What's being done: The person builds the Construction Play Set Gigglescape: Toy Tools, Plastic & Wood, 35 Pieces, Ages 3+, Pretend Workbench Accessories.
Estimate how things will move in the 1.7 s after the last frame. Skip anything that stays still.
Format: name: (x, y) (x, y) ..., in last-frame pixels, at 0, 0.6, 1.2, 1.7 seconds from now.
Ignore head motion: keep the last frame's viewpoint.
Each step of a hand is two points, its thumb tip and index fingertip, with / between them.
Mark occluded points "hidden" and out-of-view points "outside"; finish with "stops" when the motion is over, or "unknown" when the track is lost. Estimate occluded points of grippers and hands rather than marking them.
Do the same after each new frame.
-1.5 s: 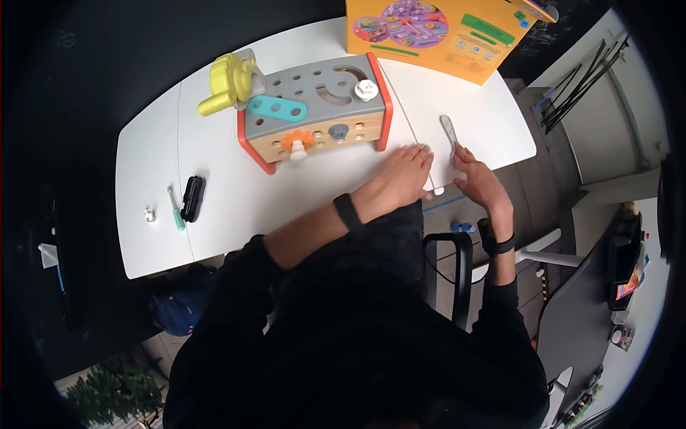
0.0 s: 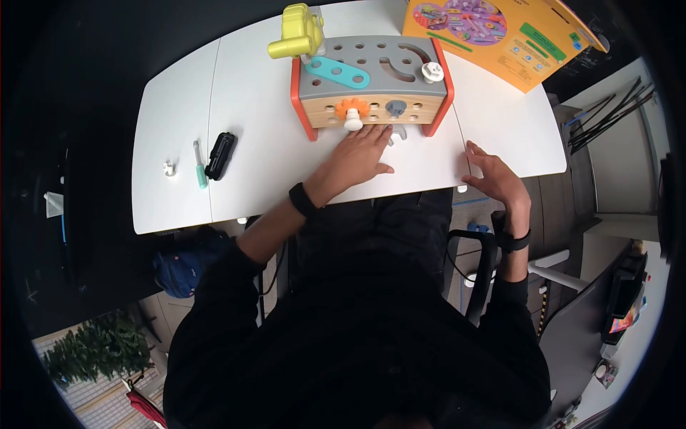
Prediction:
left hand: (390, 168)/(388, 124) (376, 171)/(364, 123) (387, 182)/(391, 132) (328, 164)/(341, 150)

